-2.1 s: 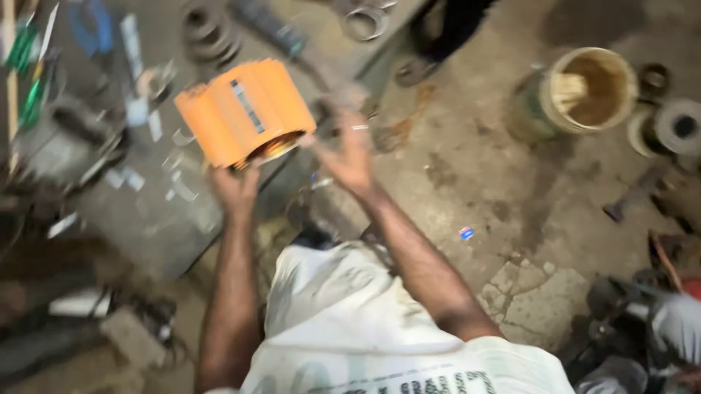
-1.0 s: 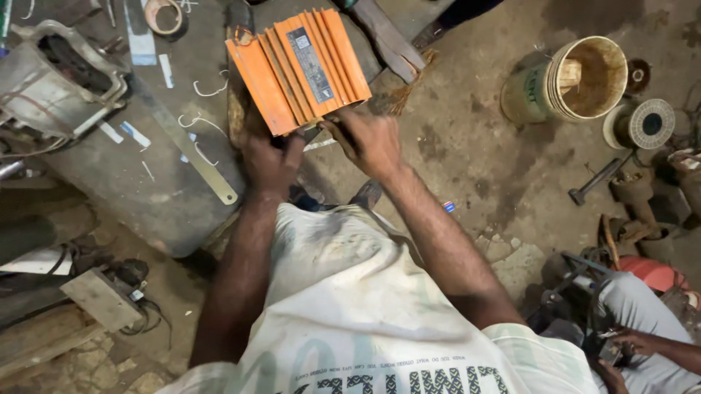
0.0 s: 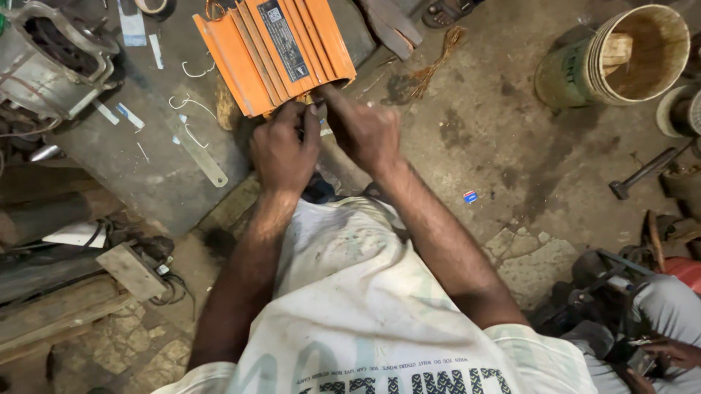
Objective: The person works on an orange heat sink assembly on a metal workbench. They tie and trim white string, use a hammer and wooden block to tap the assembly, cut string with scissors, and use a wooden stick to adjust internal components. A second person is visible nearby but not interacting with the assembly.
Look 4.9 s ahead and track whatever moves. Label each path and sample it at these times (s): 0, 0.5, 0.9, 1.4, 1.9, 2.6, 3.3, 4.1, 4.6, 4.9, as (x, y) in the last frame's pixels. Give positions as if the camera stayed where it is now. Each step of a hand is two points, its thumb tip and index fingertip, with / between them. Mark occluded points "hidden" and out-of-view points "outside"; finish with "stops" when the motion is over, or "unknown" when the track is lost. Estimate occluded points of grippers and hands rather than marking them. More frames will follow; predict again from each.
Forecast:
orange finned motor housing: (275, 50) (289, 30) (283, 24) (292, 13) outside (324, 11) outside (324, 5) outside outside
white tying string: hidden hidden (326, 77) (334, 66) (379, 49) (371, 44) (366, 33) (380, 46) (404, 5) (418, 11)
left hand: (313, 109)/(308, 111) (323, 77)/(320, 85) (312, 81)/(309, 75) (319, 68)/(318, 68) (334, 40)/(348, 37) (345, 42)/(342, 47) (330, 19)/(340, 19) (337, 46)/(349, 37) (357, 35)/(350, 40) (390, 24)/(389, 15)
right hand: (330, 111)/(326, 90) (333, 106)/(332, 94) (332, 84)/(338, 70) (326, 74)/(328, 90) (394, 67)/(397, 63) (382, 22)/(392, 1) (382, 47)/(392, 66) (430, 62)/(412, 70) (438, 2)/outside (404, 71)/(401, 51)

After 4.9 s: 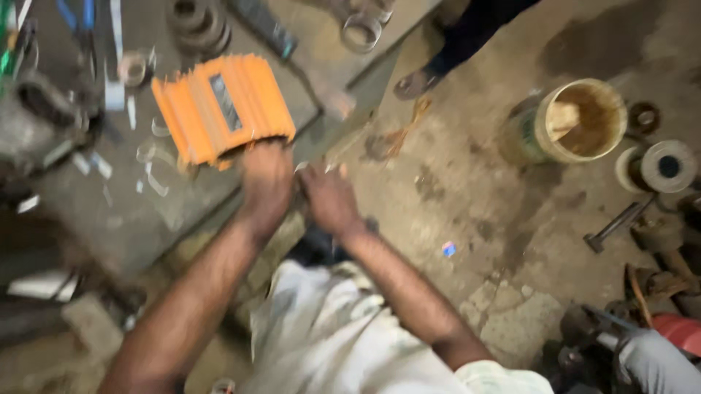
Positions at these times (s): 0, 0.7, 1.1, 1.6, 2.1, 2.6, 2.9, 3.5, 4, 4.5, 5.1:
orange finned motor housing: (223, 108) (241, 123) (252, 102) (281, 104) stops
white tying string: (294, 154) (320, 163) (335, 169) (293, 142) stops
flat wooden stick with dark tip: (166, 179) (166, 179) (166, 179) (217, 118) (205, 175) (302, 165) (313, 159) (311, 159) (306, 146) (298, 147) (289, 150)
wooden mallet bat with black wrapping: (287, 49) (287, 49) (287, 49) (302, 39) (401, 87) (431, 141) (415, 139) (347, 169) (366, 160) (398, 161) (336, 174)
left hand: (284, 155)/(284, 147) (273, 138)/(283, 144) (284, 133)/(301, 137) (206, 143)/(192, 117) (219, 217)/(233, 212) (305, 203)/(292, 195) (316, 196)/(299, 192) (313, 196)/(306, 194) (307, 189)/(292, 177) (285, 198)/(266, 170) (268, 193)/(256, 162)
right hand: (304, 193)/(300, 176) (301, 169)/(305, 193) (403, 143)/(374, 173) (342, 98)/(342, 55) (407, 152)/(407, 131) (419, 197)/(426, 173) (410, 197)/(424, 175) (395, 196)/(391, 168) (386, 193)/(395, 185) (402, 202)/(409, 200) (356, 211)/(361, 200)

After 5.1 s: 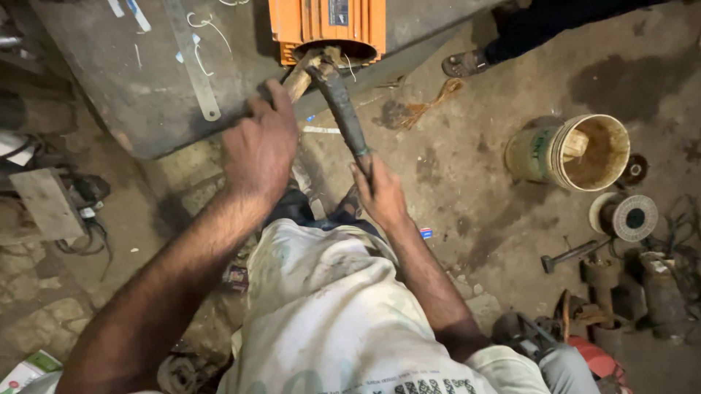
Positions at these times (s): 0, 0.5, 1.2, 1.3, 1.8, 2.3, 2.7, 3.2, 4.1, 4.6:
flat wooden stick with dark tip: (300, 79) (303, 120) (332, 65) (338, 61) (354, 64) (351, 91) (348, 74) (360, 71) (363, 79) (376, 78)
wooden mallet bat with black wrapping: (347, 123) (430, 150) (431, 78) (436, 59) (424, 70) (475, 53) (474, 72) (464, 69) (481, 42) (439, 113)
left hand: (268, 118)/(264, 78) (304, 163)/(293, 144) (344, 102)/(331, 94) (348, 99)/(334, 90) (365, 94)/(351, 88) (357, 125)/(362, 127) (355, 103)/(346, 101) (369, 106)/(352, 104) (364, 100)/(378, 112) (370, 93)/(381, 117)
right hand: (353, 169)/(362, 160) (408, 187)/(416, 185) (448, 133)/(467, 100) (470, 116)/(484, 73) (451, 111)/(456, 74) (467, 113)/(481, 85) (467, 130)/(477, 112) (469, 123)/(485, 91) (469, 115)/(479, 88) (462, 132)/(472, 103)

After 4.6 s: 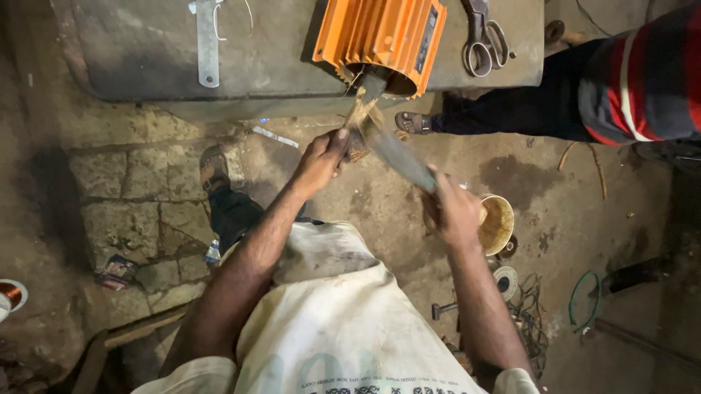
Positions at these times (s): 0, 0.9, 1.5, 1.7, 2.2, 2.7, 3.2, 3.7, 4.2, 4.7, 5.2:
orange finned motor housing: (379, 43) (379, 43) (379, 43) (379, 43) (379, 43) (379, 43) (379, 43) (379, 43) (338, 23) (341, 20) (359, 11)
white tying string: (353, 83) (353, 83) (353, 83) (353, 83) (353, 83) (353, 83) (353, 83) (323, 63) hidden hidden hidden
flat wooden stick with dark tip: (359, 111) (333, 134) (295, 90) (290, 88) (282, 84) (169, 59) outside outside outside stops
wooden mallet bat with black wrapping: (405, 162) (420, 77) (370, 69) (380, 104) (316, 146) (253, 152) outside outside stops
left hand: (350, 122)/(351, 147) (316, 157)/(309, 169) (282, 119)/(272, 116) (274, 110)/(261, 106) (264, 103)/(246, 104) (148, 86)/(146, 108) (138, 23)/outside outside (299, 27)/outside (293, 20)/outside (311, 14)/outside
right hand: (418, 185)/(434, 163) (405, 121)/(415, 105) (371, 103)/(387, 81) (369, 143)/(385, 126) (308, 178)/(318, 173) (271, 201)/(285, 177) (165, 79)/(210, 26) (311, 92)/(325, 86) (292, 75)/(309, 64) (298, 82)/(308, 65) (309, 74)/(320, 60)

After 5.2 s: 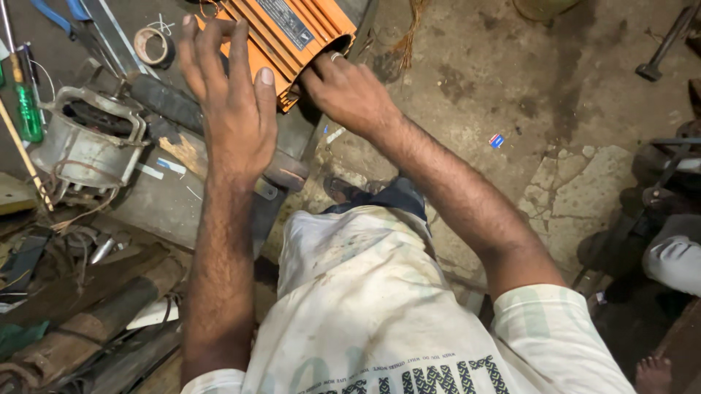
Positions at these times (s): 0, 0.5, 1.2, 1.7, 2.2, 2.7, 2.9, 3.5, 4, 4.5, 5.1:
orange finned motor housing: (284, 41) (285, 32) (279, 42) (262, 47) (215, 77) (192, 97) (184, 103) (180, 109) (182, 108) (185, 106) (190, 103)
white tying string: hidden hidden hidden hidden (271, 122) (251, 132) (251, 135) (244, 133) (241, 130) (242, 130) (257, 147)
left hand: (267, 71)/(243, 29) (268, 55)/(246, 13) (255, 65)/(231, 23) (235, 77)/(201, 34) (261, 123)/(261, 126) (241, 142)/(228, 139) (231, 141)/(222, 145) (233, 136)/(222, 138) (232, 136)/(221, 137) (234, 140)/(224, 143) (236, 137)/(226, 137)
right hand: (315, 90)/(308, 71) (312, 67)/(322, 55) (326, 71)/(331, 55) (308, 98)/(314, 82) (274, 135)/(281, 131) (258, 144)/(272, 131) (258, 141)/(263, 126) (247, 148)/(247, 137) (246, 148)/(248, 135) (244, 140)/(251, 135) (266, 157)/(274, 180)

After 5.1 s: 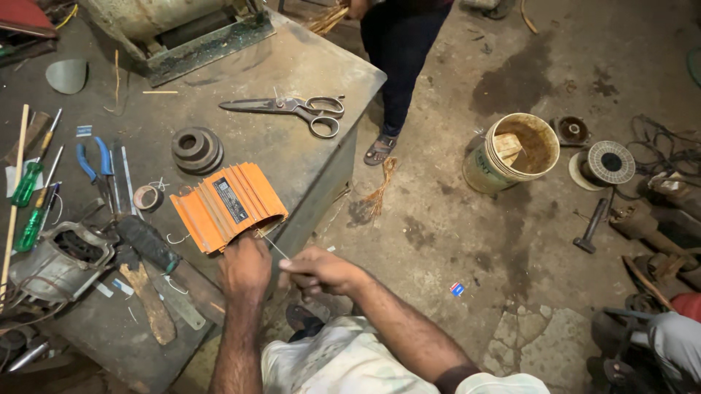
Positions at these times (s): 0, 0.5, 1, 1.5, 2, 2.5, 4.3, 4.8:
orange finned motor housing: (228, 207) (228, 207) (226, 206) (229, 206) (239, 205) (234, 208) (243, 211) (267, 182)
white tying string: (275, 248) (277, 226) (273, 239) (284, 239) (288, 236) (290, 236) hidden hidden
left hand: (261, 238)/(250, 237) (264, 238)/(253, 238) (262, 231)/(252, 238) (272, 236)/(267, 239) (278, 233)/(269, 232) (266, 231)/(274, 227) (280, 232)/(287, 229) (298, 198)/(306, 198)
right hand: (284, 256)/(286, 279) (299, 236)/(293, 214) (283, 255)/(280, 240) (288, 255)/(287, 248) (290, 240)/(292, 235) (304, 236)/(300, 248) outside (313, 252)/(314, 222)

